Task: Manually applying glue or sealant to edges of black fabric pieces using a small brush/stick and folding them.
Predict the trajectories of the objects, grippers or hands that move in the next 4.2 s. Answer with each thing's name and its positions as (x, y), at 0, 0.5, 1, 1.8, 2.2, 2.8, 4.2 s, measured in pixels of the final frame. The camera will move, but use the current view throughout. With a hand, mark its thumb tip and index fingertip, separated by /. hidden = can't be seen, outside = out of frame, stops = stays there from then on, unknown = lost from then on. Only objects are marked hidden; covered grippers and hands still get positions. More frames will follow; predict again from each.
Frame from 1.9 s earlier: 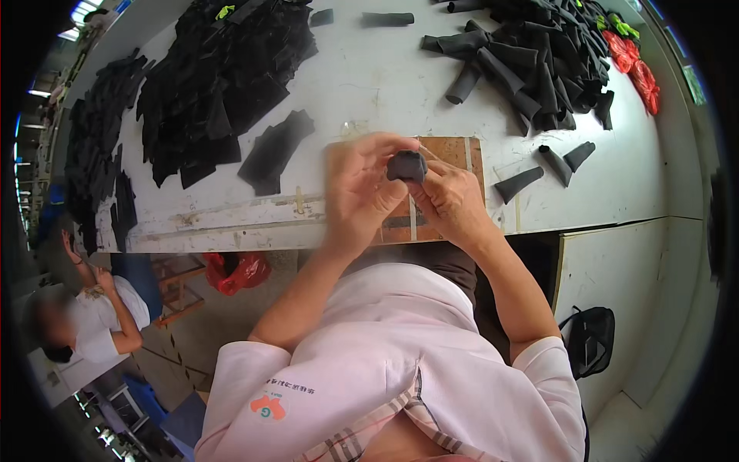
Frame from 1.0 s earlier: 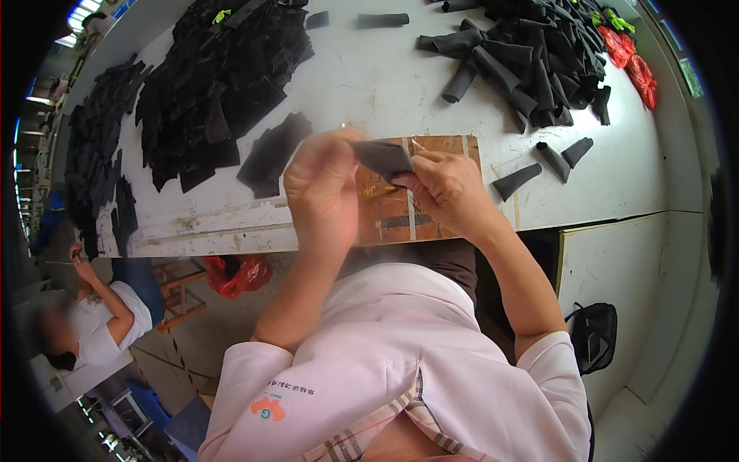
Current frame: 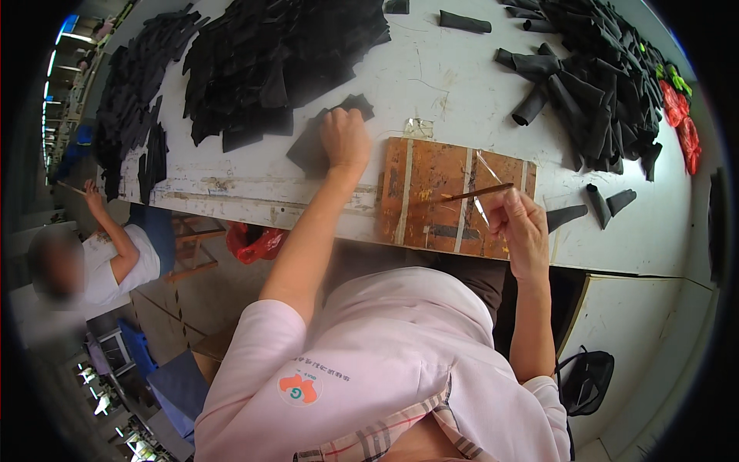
black fabric sleeve: (320, 139) (382, 139) (407, 167) (445, 251) (453, 236) (448, 245) (449, 233)
left hand: (353, 122)/(352, 120) (338, 122)/(349, 120) (334, 143)/(343, 136) (435, 257)/(419, 247) (427, 227)/(425, 227) (434, 236)/(431, 231) (434, 229)/(435, 205)
right hand: (514, 188)/(491, 209) (422, 206)/(416, 210) (427, 189)/(423, 210) (436, 265)/(435, 252) (452, 244)/(458, 241) (460, 247)/(464, 244) (466, 221)/(463, 232)

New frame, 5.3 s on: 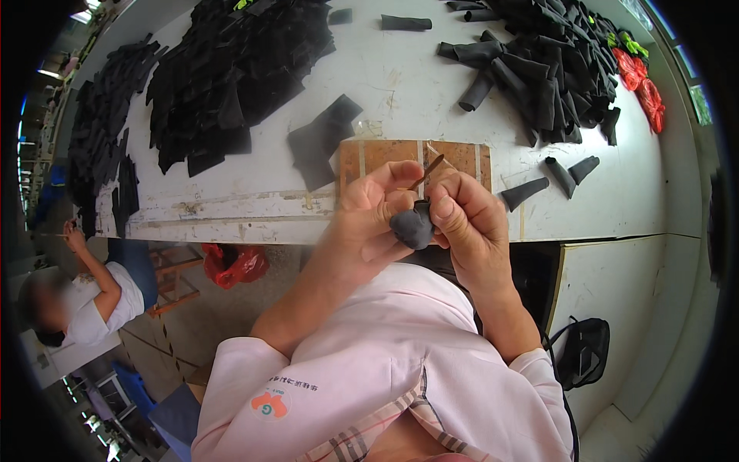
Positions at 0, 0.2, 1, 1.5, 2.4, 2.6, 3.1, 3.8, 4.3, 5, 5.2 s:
black fabric sleeve: (412, 225) (420, 217) (423, 169) (422, 169) (418, 167) (424, 176) hidden hidden hidden hidden hidden
black fabric sleeve: (324, 132) (324, 132) (324, 132) (324, 132) (324, 132) (324, 132) (336, 129) (402, 223) (414, 245) (417, 190) (395, 171)
left hand: (405, 196)/(417, 173) (408, 160)/(452, 131) (414, 161)/(406, 131) (414, 171)/(418, 161) (388, 154)/(399, 148) (401, 157)/(415, 159) (337, 112)/(327, 107) (382, 227)/(372, 221) (397, 218)/(402, 212) (399, 197)/(393, 196) (401, 200)/(397, 187)
right hand: (430, 199)/(436, 215) (452, 159)/(450, 179) (430, 149)/(421, 169) (413, 192)/(422, 178) (408, 198)/(428, 189) (423, 190)/(439, 187) (517, 104)/(481, 118) (420, 236)/(419, 229) (428, 239)/(430, 232) (417, 202)/(418, 194) (418, 198)/(420, 192)

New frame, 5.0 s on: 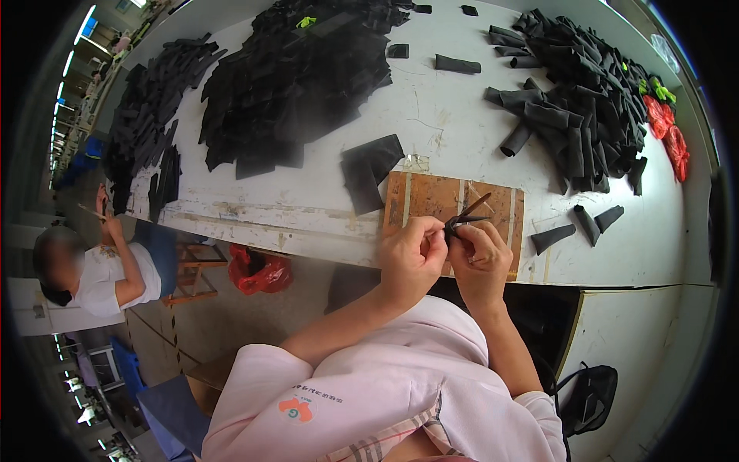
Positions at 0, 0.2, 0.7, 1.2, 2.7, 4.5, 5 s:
black fabric sleeve: (458, 225) (440, 206) (451, 227) (459, 238) (479, 207) (460, 198) (588, 126)
left hand: (441, 230)/(437, 228) (443, 233)/(440, 221) (432, 237)/(437, 217) (459, 248)/(460, 228) (474, 208)/(478, 189) (455, 190)/(466, 185) (367, 142)/(357, 129)
right hand: (456, 237)/(458, 230) (457, 233)/(459, 228) (457, 235)/(457, 244) (473, 237)/(474, 242) (481, 199)/(475, 202) (463, 222)/(470, 222) (584, 145)/(559, 154)

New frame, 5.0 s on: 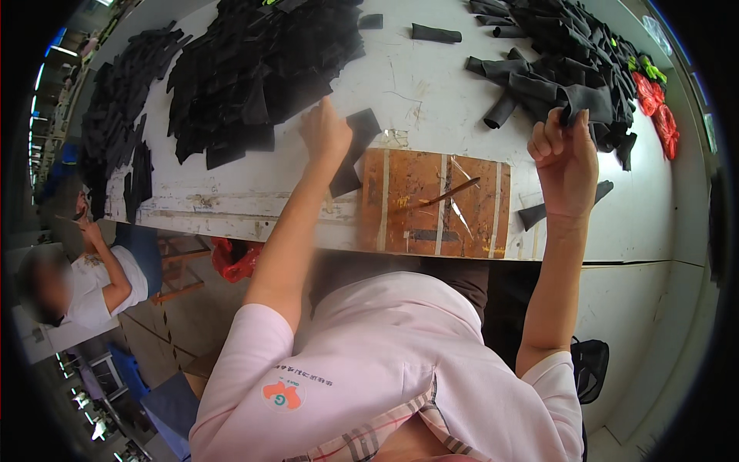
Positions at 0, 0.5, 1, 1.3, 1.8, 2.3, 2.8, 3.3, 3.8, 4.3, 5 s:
black fabric sleeve: (583, 104) (529, 150) stops
black fabric sleeve: (352, 132) (342, 94) (476, 219) (482, 220) (474, 214) (468, 212) (457, 207) (439, 212) (440, 230) (435, 224) (462, 227)
left hand: (341, 119)/(331, 105) (322, 108)/(318, 107) (417, 215)/(428, 200) (438, 236)/(442, 218) (427, 219)/(433, 217) (426, 224)/(433, 215) (419, 219)/(421, 219) (431, 209)/(429, 205) (440, 236)/(440, 220) (425, 223)/(429, 206) (456, 210)/(454, 199)
right hand: (579, 123)/(552, 131) (437, 234)/(428, 226) (458, 225)/(452, 226) (465, 224)/(459, 227) (466, 216)/(454, 215) (458, 215)/(449, 217) (460, 217)/(468, 220) (447, 219)/(450, 214) (448, 229)/(453, 227) (451, 215)/(446, 222) (473, 200)/(478, 208)

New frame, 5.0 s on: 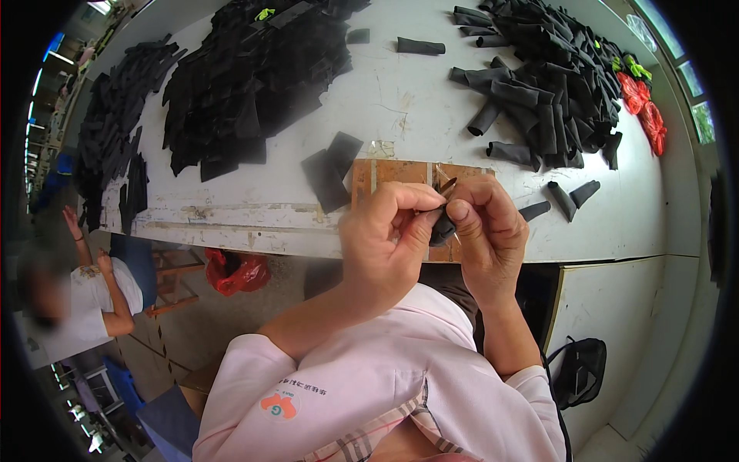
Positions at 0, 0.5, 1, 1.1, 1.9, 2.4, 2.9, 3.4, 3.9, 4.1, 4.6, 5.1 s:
black fabric sleeve: (441, 225) (429, 187) (437, 186) (447, 192) (445, 186) (422, 183) (429, 191) hidden hidden hidden hidden hidden
black fabric sleeve: (341, 155) (341, 155) (341, 155) (341, 155) (341, 155) (341, 155) (341, 155) (340, 152) (400, 232) (421, 233) (444, 235) (443, 225)
left hand: (438, 211)/(435, 201) (407, 178)/(429, 166) (434, 182)/(423, 142) (438, 187)/(442, 168) (458, 197)/(452, 193) (400, 170)/(411, 167) (415, 171)/(422, 174) (343, 133)/(334, 131) (423, 204)/(427, 197) (414, 204)/(419, 190) (398, 247)/(413, 237) (405, 237)/(416, 230)
right hand: (454, 201)/(459, 209) (448, 172)/(443, 195) (445, 170)/(434, 191) (458, 169)/(442, 183) (428, 211)/(431, 208) (423, 217)/(446, 208) (424, 210)/(435, 210) (486, 184)/(458, 199) (389, 254)/(386, 223) (410, 238)/(407, 221) (454, 230)/(433, 224) (455, 218)/(431, 218)

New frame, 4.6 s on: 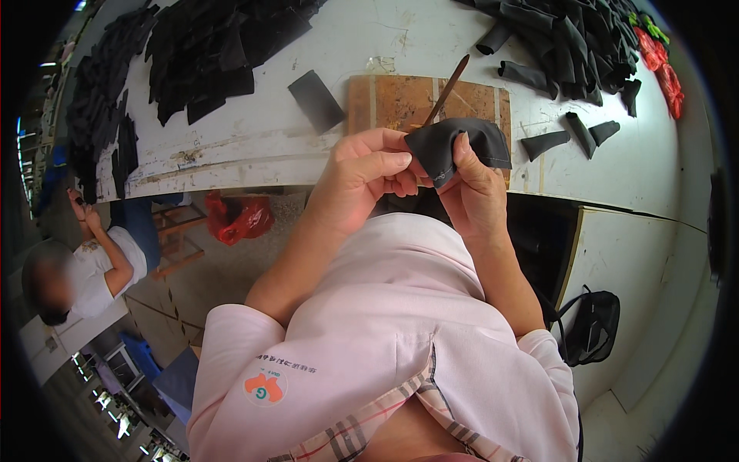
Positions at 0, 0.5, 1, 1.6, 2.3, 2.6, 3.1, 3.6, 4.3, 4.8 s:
black fabric sleeve: (454, 146) (452, 133) (441, 126) (404, 81) (409, 122) (417, 114) (433, 151) (436, 112) (440, 89) (443, 93)
left hand: (400, 155)/(417, 145) (407, 144)/(420, 137) (418, 154)/(414, 146) (362, 104)/(363, 93) (400, 124)/(398, 107) (405, 133)/(406, 123) (416, 162)/(411, 146) (422, 119)/(414, 103) (411, 83)/(438, 72) (435, 90)/(437, 68)
right hand: (466, 138)/(440, 133) (466, 124)/(438, 124) (426, 184)/(440, 139) (455, 117)/(457, 109) (426, 129)/(423, 123) (429, 128)/(425, 136) (444, 134)/(441, 147) (454, 111)/(457, 124) (458, 74)/(453, 98) (446, 80)/(437, 103)

